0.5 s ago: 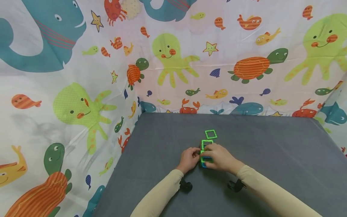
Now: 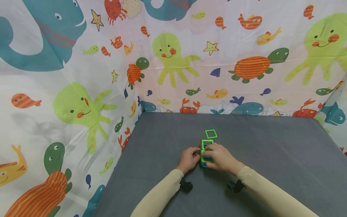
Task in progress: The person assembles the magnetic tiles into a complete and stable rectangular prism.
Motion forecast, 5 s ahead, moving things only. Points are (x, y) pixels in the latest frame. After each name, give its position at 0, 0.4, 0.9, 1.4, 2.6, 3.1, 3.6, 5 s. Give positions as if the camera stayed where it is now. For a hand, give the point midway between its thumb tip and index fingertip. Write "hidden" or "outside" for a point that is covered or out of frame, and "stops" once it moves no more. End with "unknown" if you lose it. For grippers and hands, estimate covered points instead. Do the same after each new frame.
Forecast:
right hand: (204, 158) (204, 158) (205, 158) (211, 152) (217, 150) stops

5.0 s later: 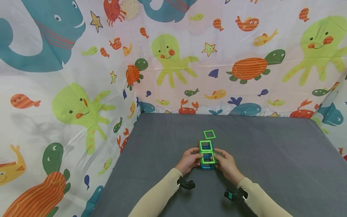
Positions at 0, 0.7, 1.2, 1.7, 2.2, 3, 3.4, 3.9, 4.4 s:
left hand: (204, 151) (199, 135) (203, 137) (199, 140) (196, 145) (196, 148) stops
right hand: (215, 151) (226, 161) (223, 160) (225, 159) (227, 153) (222, 150) (221, 150) (218, 151) (218, 151)

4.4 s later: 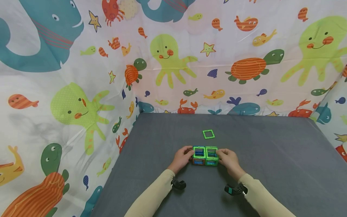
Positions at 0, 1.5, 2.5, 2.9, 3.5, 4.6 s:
green square magnetic tile: (209, 134) (208, 134) (226, 156) (227, 157) (226, 157) (225, 156)
right hand: (217, 151) (210, 137) (224, 157) (223, 157) (224, 155) (225, 150)

